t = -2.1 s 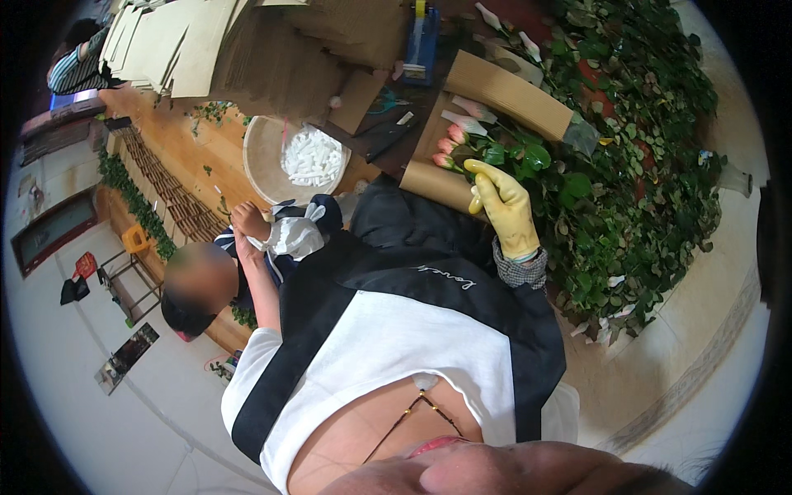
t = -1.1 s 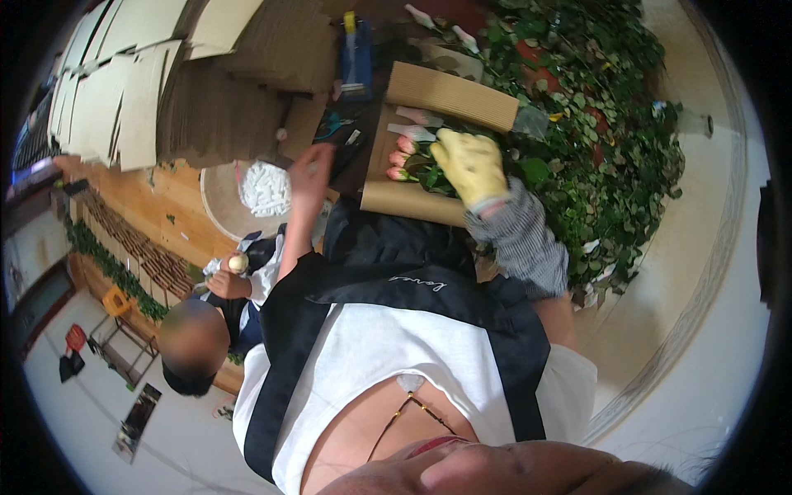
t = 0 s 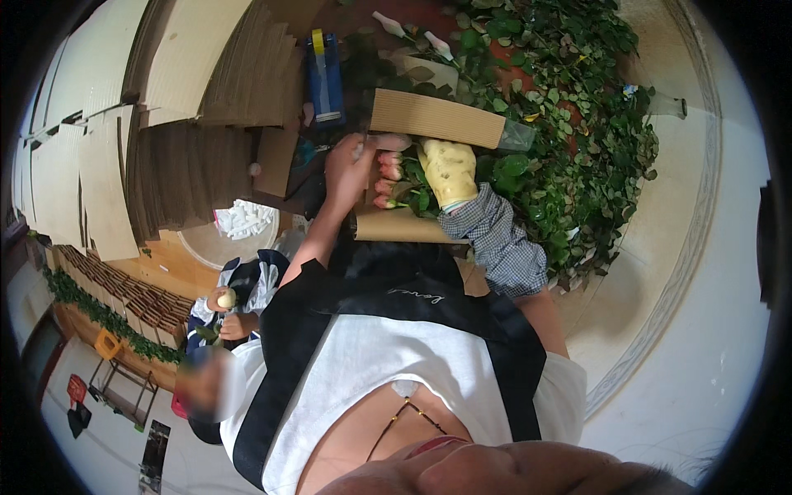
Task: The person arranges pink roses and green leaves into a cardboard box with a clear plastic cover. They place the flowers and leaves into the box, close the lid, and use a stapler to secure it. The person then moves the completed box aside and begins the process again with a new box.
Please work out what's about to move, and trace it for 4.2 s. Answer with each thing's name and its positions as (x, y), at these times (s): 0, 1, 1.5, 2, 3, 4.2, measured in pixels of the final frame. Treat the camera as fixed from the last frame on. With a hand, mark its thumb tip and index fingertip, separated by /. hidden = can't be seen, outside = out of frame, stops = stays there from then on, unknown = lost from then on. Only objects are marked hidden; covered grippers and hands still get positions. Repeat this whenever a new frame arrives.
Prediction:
left hand: (372, 140)/(368, 141) (360, 166)/(356, 168) (366, 170)/(368, 167) (395, 207)/(387, 196) (413, 201)/(398, 185) (373, 174)/(387, 145)
right hand: (421, 150)/(427, 144) (400, 191)/(409, 180) (395, 197)/(405, 195) (403, 195)/(401, 189) (411, 156)/(408, 141) (506, 305)/(477, 243)

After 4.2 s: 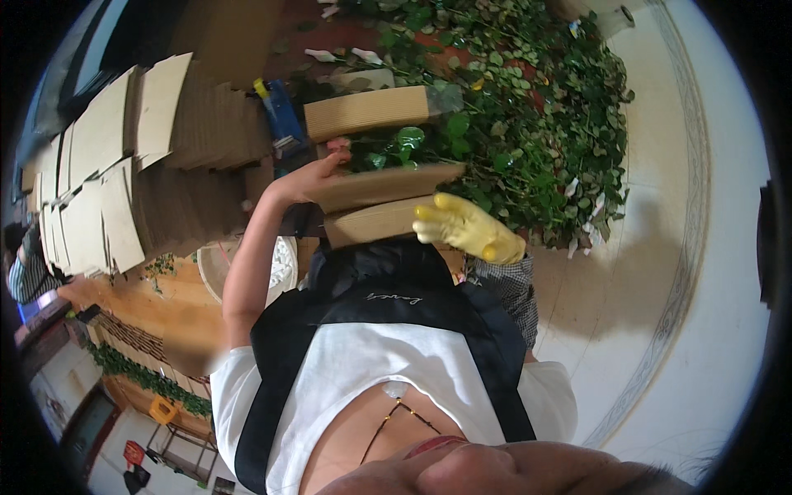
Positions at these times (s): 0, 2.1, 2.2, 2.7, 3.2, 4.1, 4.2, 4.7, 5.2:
corrugated cardboard divider sheet: (384, 186) (349, 165) (348, 158) (367, 163) (372, 162) (372, 163) (372, 164) (372, 163) (379, 162)
long-stemmed pink rose: (402, 66) (402, 66) (402, 66) (402, 66) (450, 75) (470, 25) (483, 16) (396, 92) hidden
long-stemmed pink rose: hidden hidden hidden hidden hidden hidden hidden (397, 57) (441, 50)
left hand: (342, 181)/(350, 154) (358, 189)/(341, 175) (367, 219)/(347, 184) (359, 231)/(358, 199) (359, 225)/(358, 194) (363, 228)/(366, 197) (363, 228)/(366, 198) (360, 227)/(364, 196) (368, 222)/(365, 191)
right hand: (480, 254)/(429, 201) (361, 165)/(360, 161) (360, 171)/(354, 160) (439, 85)/(441, 85) (464, 70)/(466, 66) (510, 46)/(504, 39) (524, 45)/(517, 30) (403, 55)/(403, 45) (488, 59)/(478, 49)

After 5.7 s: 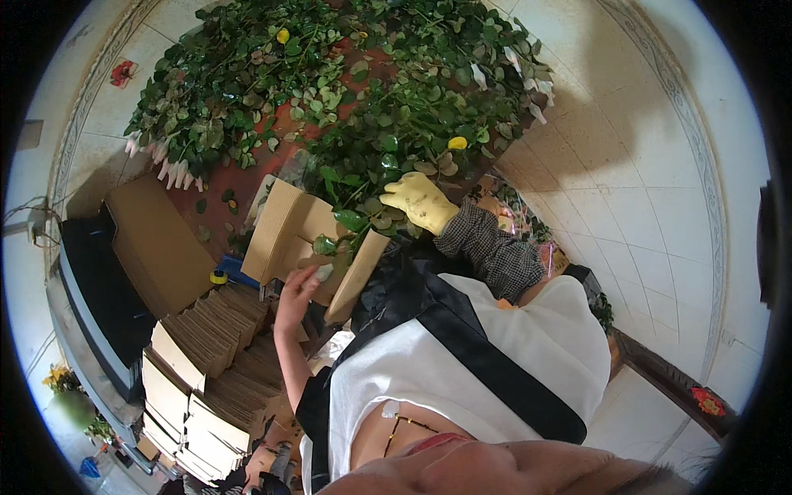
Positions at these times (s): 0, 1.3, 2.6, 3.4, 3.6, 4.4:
long-stemmed pink rose: (366, 223) (368, 238) hidden (368, 247) (371, 240) (364, 249)
long-stemmed pink rose: hidden (324, 153) (345, 172) hidden hidden hidden
long-stemmed pink rose: hidden hidden hidden (237, 126) (255, 130) (366, 206)
left hand: (310, 277)/(314, 267) (345, 282)/(335, 275) (337, 276)/(325, 265) (346, 285)/(334, 274) (342, 279)/(330, 269) (341, 274)/(332, 267)
right hand: (399, 202)/(385, 198) (329, 141)/(323, 138) (371, 132)/(336, 133) (238, 111)/(237, 110) (238, 99)/(234, 103) (408, 176)/(393, 172)

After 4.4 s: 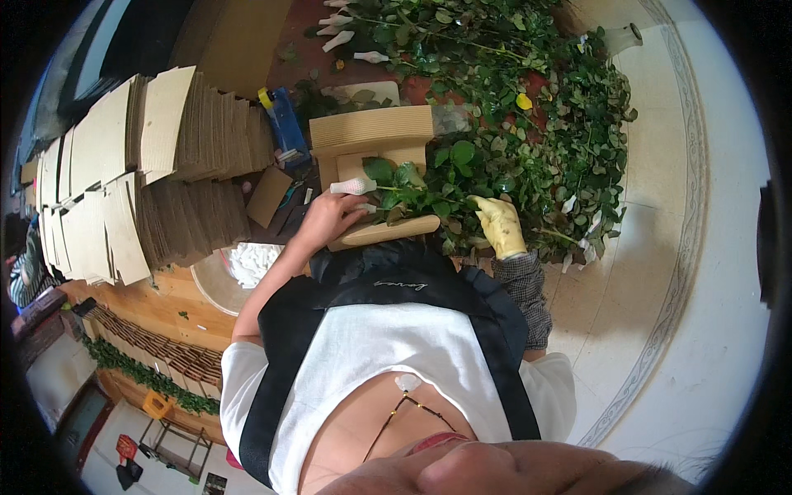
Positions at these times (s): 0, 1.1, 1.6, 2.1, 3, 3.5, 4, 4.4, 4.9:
long-stemmed pink rose: (439, 193) (436, 203) (425, 204) (424, 194) (410, 193) (406, 196) (416, 202) (421, 197) (407, 197)
long-stemmed pink rose: hidden hidden (447, 17) (486, 19) (663, 242) (617, 181) (610, 202) hidden hidden
long-stemmed pink rose: hidden hidden hidden hidden hidden hidden (436, 35) (481, 22) (420, 91)
left hand: (364, 212)/(364, 199) (362, 228)/(362, 215) (363, 225)/(366, 207) (365, 222)/(367, 198) (363, 216)/(360, 194) (353, 217)/(354, 193) (358, 224)/(357, 201) stops
right hand: (483, 210)/(478, 196) (455, 89)/(450, 89) (443, 32)/(439, 20) (529, 51)/(517, 37) (650, 219)/(654, 211) (597, 127)/(597, 118) (426, 40)/(424, 29) (488, 37)/(484, 26) (442, 43)/(440, 27)

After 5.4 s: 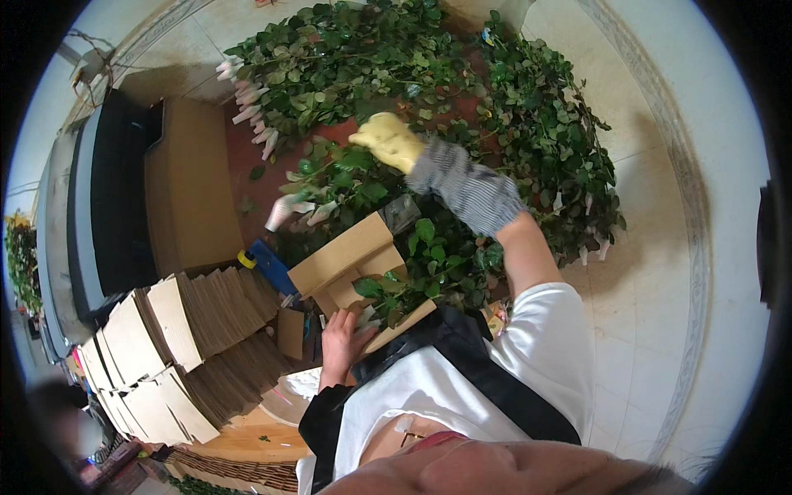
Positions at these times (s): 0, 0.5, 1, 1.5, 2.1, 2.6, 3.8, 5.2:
long-stemmed pink rose: (343, 165) (459, 207) (410, 273) (411, 271) (402, 287) (395, 276) (404, 297) (404, 294)
long-stemmed pink rose: hidden hidden hidden (403, 164) (415, 245) (411, 260) (402, 279) (404, 277)
left hand: (370, 330)/(360, 311) (371, 323)/(357, 308) (363, 316)/(357, 308) (369, 317)/(364, 304) (363, 316)/(348, 292) (356, 312)/(345, 291) (369, 332)/(356, 309) (368, 329)/(355, 307)
right hand: (366, 141)/(356, 141) (515, 197)/(489, 187) (435, 267)/(438, 262) (423, 159)/(419, 149) (458, 233)/(442, 228) (445, 251)/(439, 242) (400, 85)/(400, 73) (376, 106)/(375, 99)

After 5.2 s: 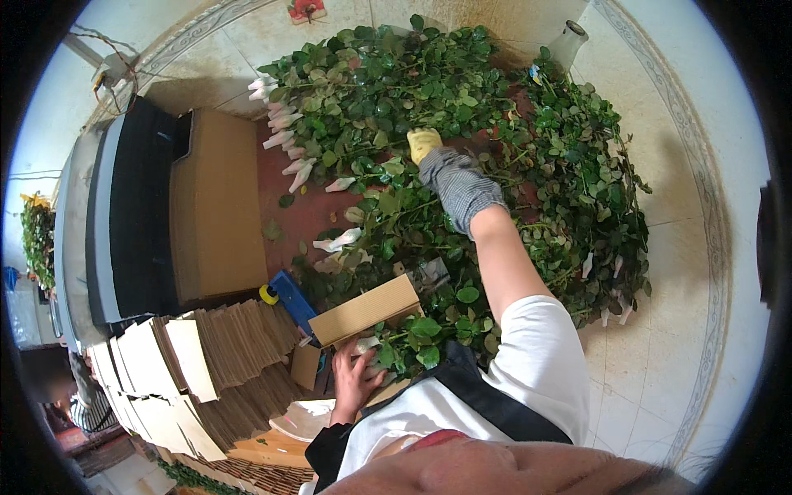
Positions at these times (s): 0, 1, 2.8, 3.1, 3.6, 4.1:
long-stemmed pink rose: (421, 344) (433, 330) hidden hidden hidden hidden
long-stemmed pink rose: (423, 328) (428, 309) hidden hidden hidden hidden
long-stemmed pink rose: (398, 142) (420, 97) (413, 297) (413, 297) (413, 297) (400, 300)
white mesh bud sleeve: hidden hidden (370, 358) (380, 355) (352, 355) hidden
white mesh bud sleeve: hidden hidden (364, 358) (364, 358) (364, 358) (343, 358)
left hand: (381, 375)/(371, 354) (385, 360)/(373, 340) (316, 372)/(323, 374) (368, 357)/(366, 356) (357, 347)/(352, 350) (355, 338)/(351, 341)
right hand: (408, 142)/(408, 133) (506, 151)/(497, 129) (395, 365)/(395, 352) (406, 338)/(412, 333) (388, 333)/(393, 328) (385, 318)/(395, 320)

